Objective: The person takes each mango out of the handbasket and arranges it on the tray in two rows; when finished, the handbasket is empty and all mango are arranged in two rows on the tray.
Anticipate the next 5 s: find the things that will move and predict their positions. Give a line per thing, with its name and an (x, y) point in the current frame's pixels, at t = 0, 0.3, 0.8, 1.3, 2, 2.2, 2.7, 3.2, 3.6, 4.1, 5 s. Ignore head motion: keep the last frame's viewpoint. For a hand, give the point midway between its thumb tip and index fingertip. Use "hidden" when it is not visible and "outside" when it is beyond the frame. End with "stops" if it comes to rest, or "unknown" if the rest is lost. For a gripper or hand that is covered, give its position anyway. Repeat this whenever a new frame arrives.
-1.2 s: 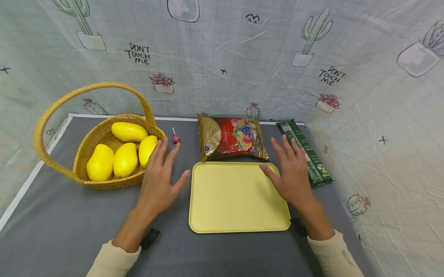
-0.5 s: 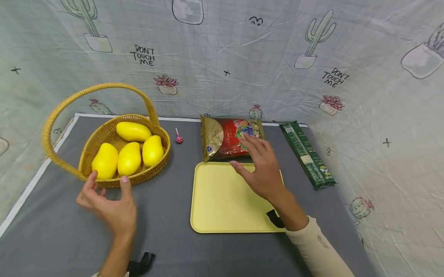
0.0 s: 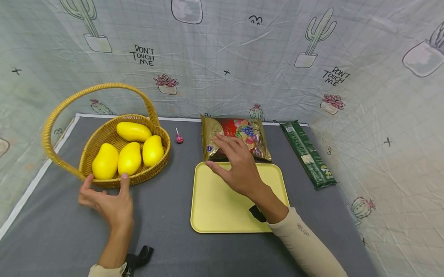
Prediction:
yellow mango: (153, 151) (153, 151) (153, 151) (153, 151) (145, 148) (144, 148) (142, 146) (145, 148) (155, 154) (176, 162) (213, 171)
right hand: (208, 152) (188, 152) (159, 151) (140, 146) (138, 152) (137, 151) (137, 147) (139, 147) (152, 152) (175, 163) (213, 173)

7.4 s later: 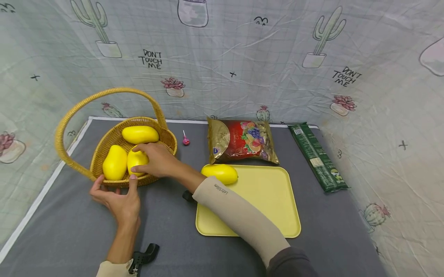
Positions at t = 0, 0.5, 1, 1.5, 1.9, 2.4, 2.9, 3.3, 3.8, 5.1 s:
yellow mango: (137, 161) (135, 156) (136, 152) (139, 151) (149, 152) (172, 155) (203, 159) (227, 162) (250, 171) (253, 175)
right hand: (130, 160) (130, 158) (131, 153) (135, 153) (146, 154) (170, 157) (202, 161) (228, 164) (251, 174) (243, 173)

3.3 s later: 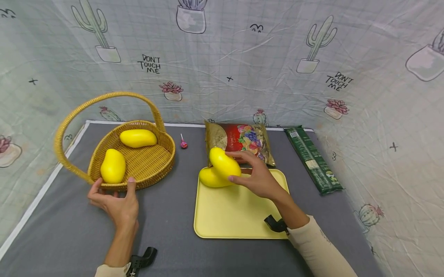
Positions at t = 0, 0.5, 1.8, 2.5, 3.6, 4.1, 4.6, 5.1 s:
yellow mango: (225, 164) (247, 173) (250, 176) stops
yellow mango: (138, 138) (138, 138) (138, 138) (138, 138) (138, 138) (138, 138) (131, 141) (133, 153)
right hand: (226, 166) (249, 176) (241, 175) (194, 168) (139, 152) (130, 142) (129, 143) (132, 152)

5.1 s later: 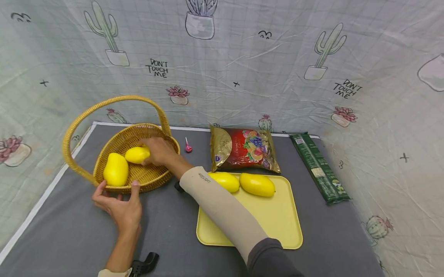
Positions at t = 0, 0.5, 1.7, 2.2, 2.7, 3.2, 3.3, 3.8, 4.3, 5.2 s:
yellow mango: (138, 155) (138, 158) (170, 173) (197, 194) (217, 210) (222, 215) (221, 215) (221, 220) (227, 222) (227, 222)
right hand: (137, 154) (136, 158) (166, 174) (192, 193) (213, 209) (219, 215) (218, 215) (215, 219) (195, 205) (145, 180)

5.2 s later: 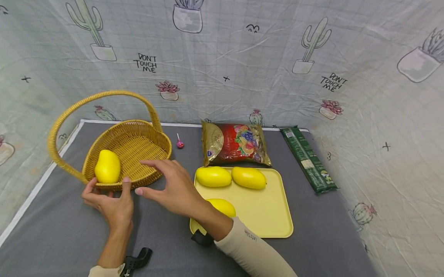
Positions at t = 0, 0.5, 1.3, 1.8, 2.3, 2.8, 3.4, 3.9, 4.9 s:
yellow mango: (108, 167) (108, 167) (108, 167) (107, 166) (108, 166) (109, 162) (114, 156) (134, 162) (199, 176)
right hand: (136, 176) (116, 165) (103, 159) (99, 162) (100, 161) (103, 158) (110, 153) (132, 161) (200, 178)

